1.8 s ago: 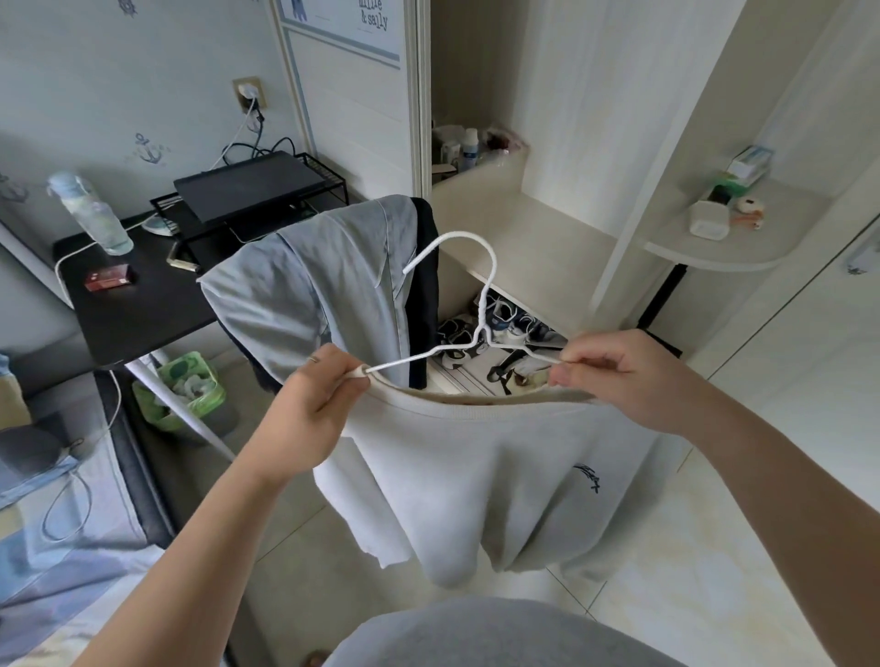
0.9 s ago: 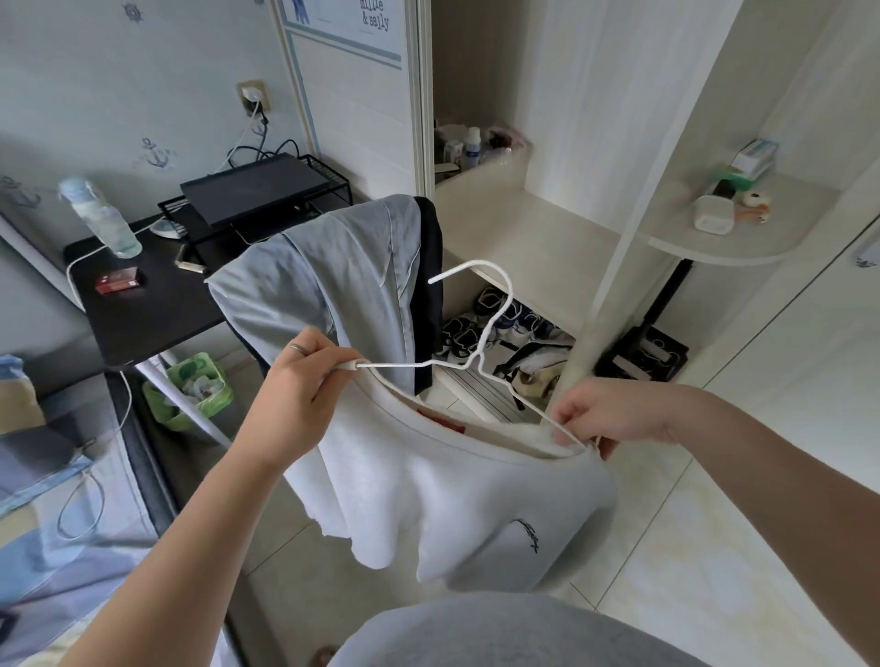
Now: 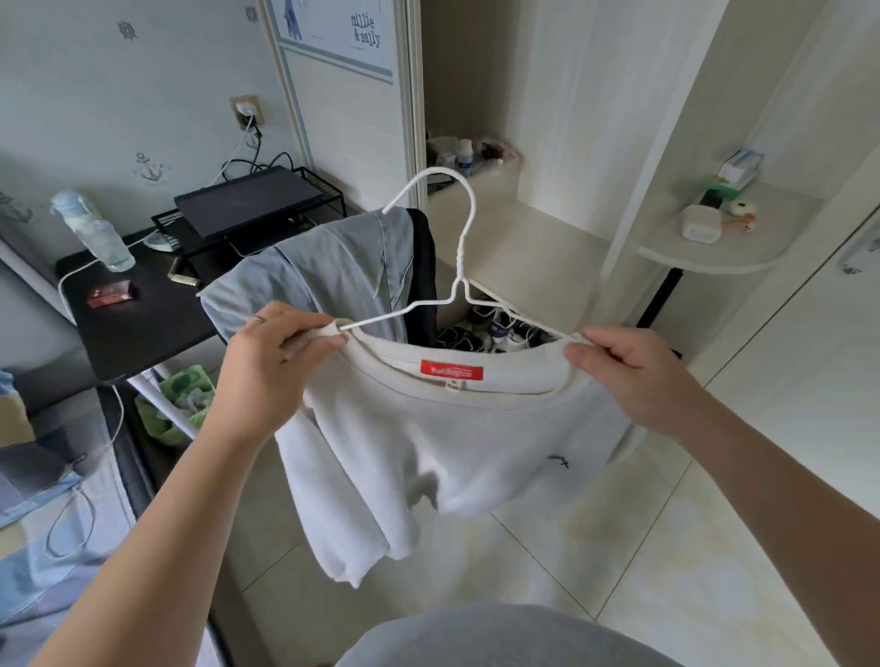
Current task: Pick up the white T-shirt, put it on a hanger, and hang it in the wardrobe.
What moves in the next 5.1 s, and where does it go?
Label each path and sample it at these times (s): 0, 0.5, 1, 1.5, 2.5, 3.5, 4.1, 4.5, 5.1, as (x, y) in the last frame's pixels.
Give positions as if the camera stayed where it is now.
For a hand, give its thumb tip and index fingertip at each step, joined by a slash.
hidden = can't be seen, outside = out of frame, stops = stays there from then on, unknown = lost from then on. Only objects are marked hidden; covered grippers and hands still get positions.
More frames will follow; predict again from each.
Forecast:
white long-sleeved T-shirt: (447, 440) (466, 455) (471, 460) (486, 463) (511, 362) (487, 115) outside outside outside
white wire hanger: (461, 285) (489, 286) (507, 283) (518, 306) (554, 200) outside outside outside outside
left hand: (338, 335)/(338, 323) (290, 352)/(298, 341) (315, 332)/(341, 332) (348, 348)/(363, 345) (413, 222)/(419, 221) (455, 14)/(469, 14) outside outside outside
right hand: (566, 349)/(609, 371) (599, 343)/(605, 368) (624, 350)/(616, 372) (619, 362)/(611, 390) (651, 323)/(660, 339) outside outside outside outside

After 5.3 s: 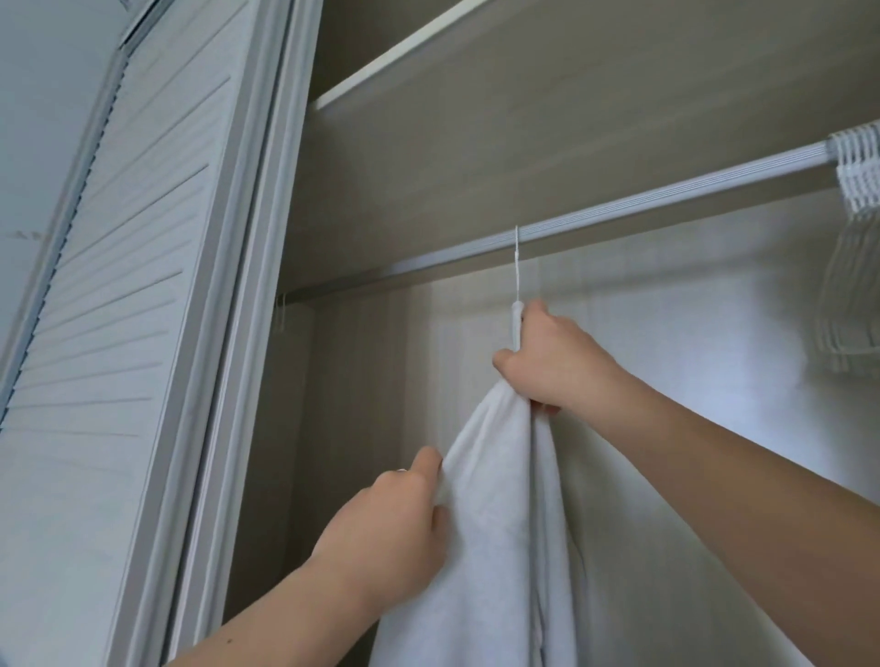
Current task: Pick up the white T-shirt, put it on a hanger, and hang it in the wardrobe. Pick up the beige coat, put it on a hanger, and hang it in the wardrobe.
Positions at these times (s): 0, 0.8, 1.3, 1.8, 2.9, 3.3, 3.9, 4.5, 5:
white long-sleeved T-shirt: (488, 529) (430, 527) (338, 501) (296, 509) hidden hidden hidden hidden hidden
white wire hanger: (518, 292) (409, 312) (342, 324) (320, 330) hidden hidden hidden hidden hidden
left hand: (437, 499)/(428, 497) (395, 493)/(402, 464) (314, 468)/(318, 444) (275, 452)/(278, 430) unknown
right hand: (504, 349)/(529, 324) (422, 356)/(422, 346) (343, 367)/(341, 358) (304, 361)/(318, 346) unknown

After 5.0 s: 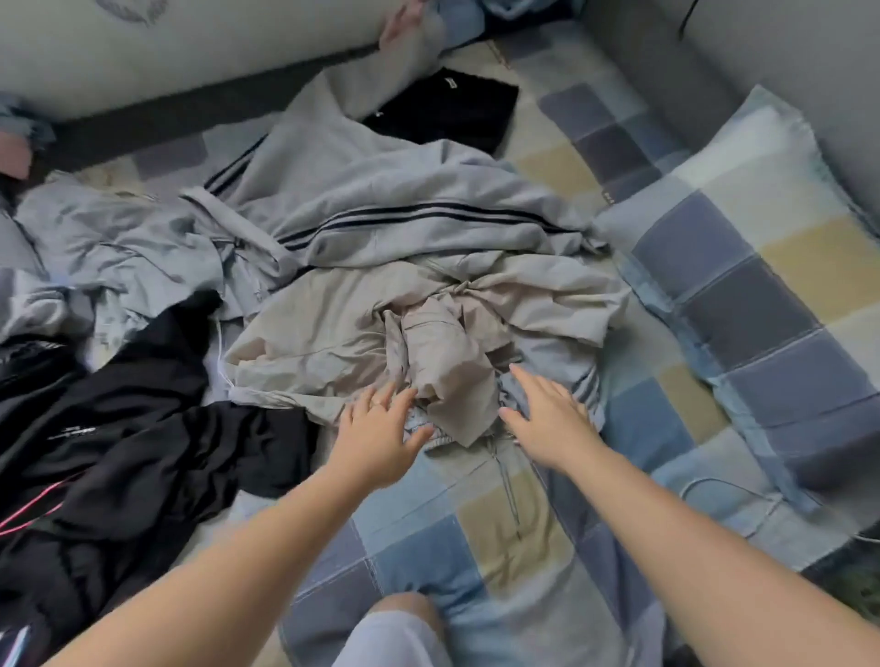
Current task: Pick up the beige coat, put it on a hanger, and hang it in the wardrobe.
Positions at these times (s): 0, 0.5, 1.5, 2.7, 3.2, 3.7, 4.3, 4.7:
beige zip-up coat: (426, 334) (432, 338) (407, 447) (419, 456) (401, 490) (675, 660) hidden hidden
left hand: (429, 423)/(412, 383) (393, 329)/(399, 307) (357, 580)/(351, 575) (412, 428)/(416, 424) (398, 511)/(412, 509) outside/(622, 622) unknown
right hand: (502, 404)/(513, 361) (460, 376)/(469, 337) (434, 576)/(437, 561) (467, 426)/(460, 429) (440, 572)/(440, 544) outside unknown

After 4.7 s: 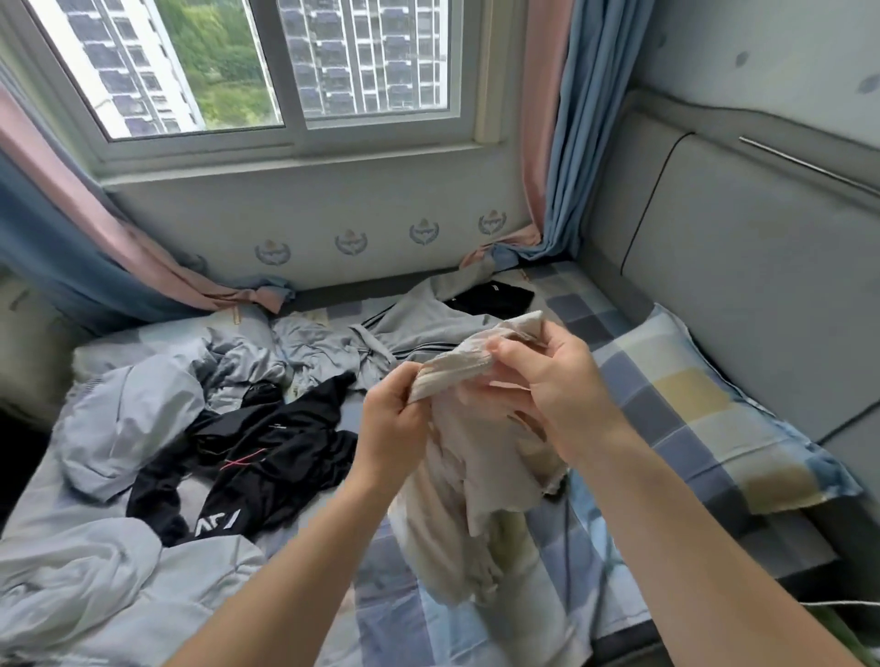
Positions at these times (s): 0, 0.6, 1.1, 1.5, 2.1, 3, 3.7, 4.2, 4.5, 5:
beige zip-up coat: (467, 454) (253, 540) (258, 547) (292, 604) (294, 563) (278, 604) (266, 592) (245, 562) (272, 558) (320, 609)
left hand: (426, 393)/(443, 389) (226, 391)/(270, 414) (220, 431)/(234, 420) (289, 464)/(279, 486) (135, 439)/(152, 450) (304, 530)/(306, 506) (270, 480)/(282, 521) (201, 406)/(234, 424) (194, 406)/(235, 422) (325, 552)/(331, 528)
right hand: (493, 341)/(492, 337) (290, 430)/(309, 388) (313, 414)/(307, 429) (269, 448)/(273, 448) (452, 493)/(434, 487) (360, 442)/(363, 444) (369, 436)/(369, 413) (307, 533)/(293, 521) (359, 500)/(364, 526) (307, 419)/(302, 442)

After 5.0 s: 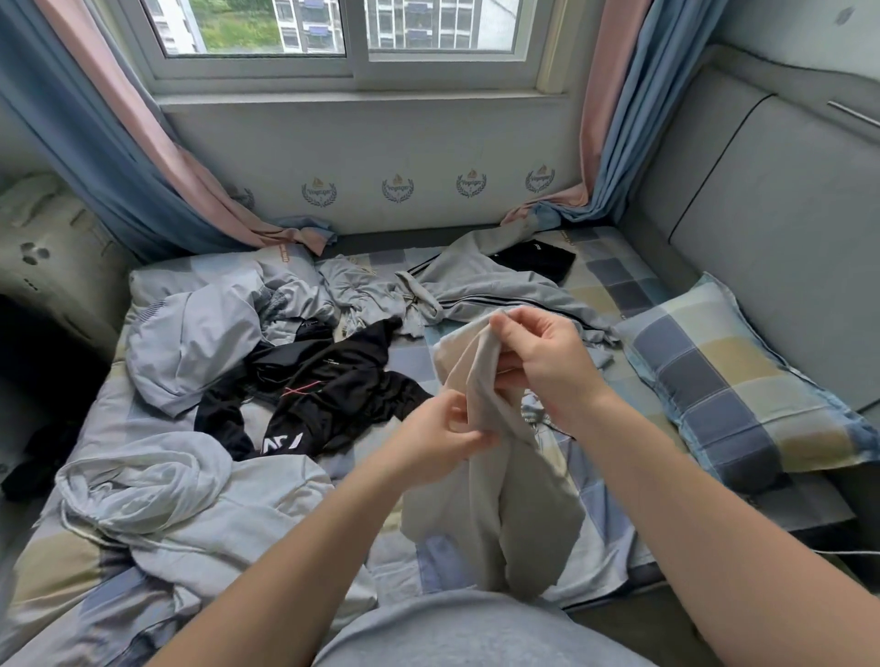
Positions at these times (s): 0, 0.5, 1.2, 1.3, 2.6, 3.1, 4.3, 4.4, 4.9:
beige zip-up coat: (502, 481) (426, 452) (422, 453) (439, 447) (449, 460) (443, 442) (461, 416) (439, 429) (414, 462)
left hand: (499, 438)/(484, 424) (387, 327)/(388, 351) (353, 313)/(370, 324) (342, 329)/(359, 335) (418, 344)/(442, 350) (412, 326)/(436, 325) (376, 406)/(399, 378) (357, 393)/(379, 356) (395, 378)/(430, 352)
right hand: (493, 318)/(488, 337) (492, 366)/(484, 366) (459, 442)/(459, 449) (481, 426)/(492, 437) (492, 388)/(492, 382) (489, 437)/(490, 450) (546, 343)/(536, 344) (527, 410)/(519, 413) (440, 407)/(448, 372)

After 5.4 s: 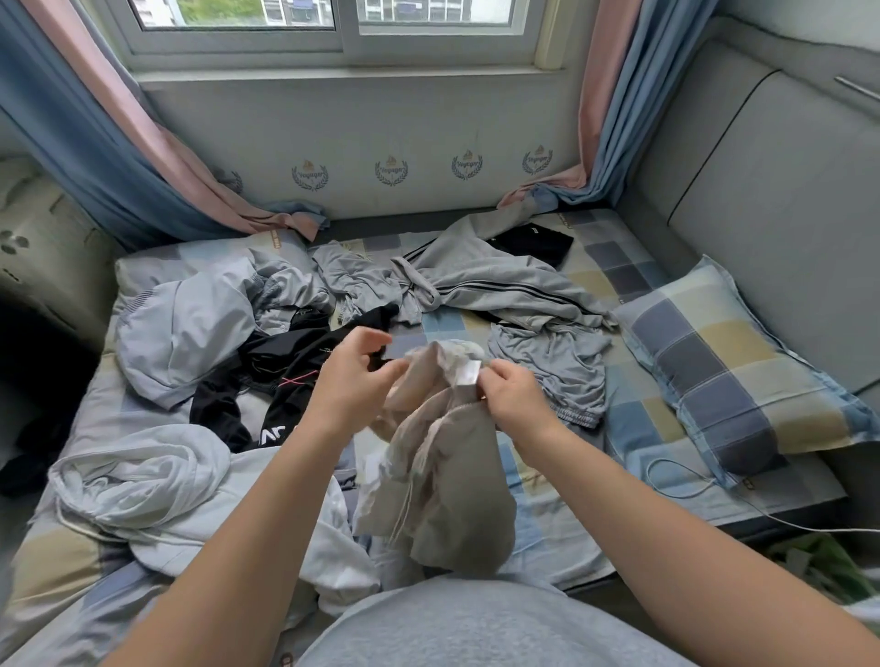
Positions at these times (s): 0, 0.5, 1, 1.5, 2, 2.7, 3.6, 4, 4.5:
beige zip-up coat: (440, 461) (449, 462) (449, 436) (488, 500) (564, 545) outside hidden hidden hidden
left hand: (405, 359)/(397, 346) (432, 390)/(440, 399) (418, 392)/(435, 373) (452, 466)/(453, 473) (525, 472)/(527, 478) outside unknown
right hand: (475, 375)/(476, 390) (482, 400)/(466, 398) (527, 418)/(519, 411) (603, 531)/(601, 527) (713, 630)/(694, 611) outside unknown

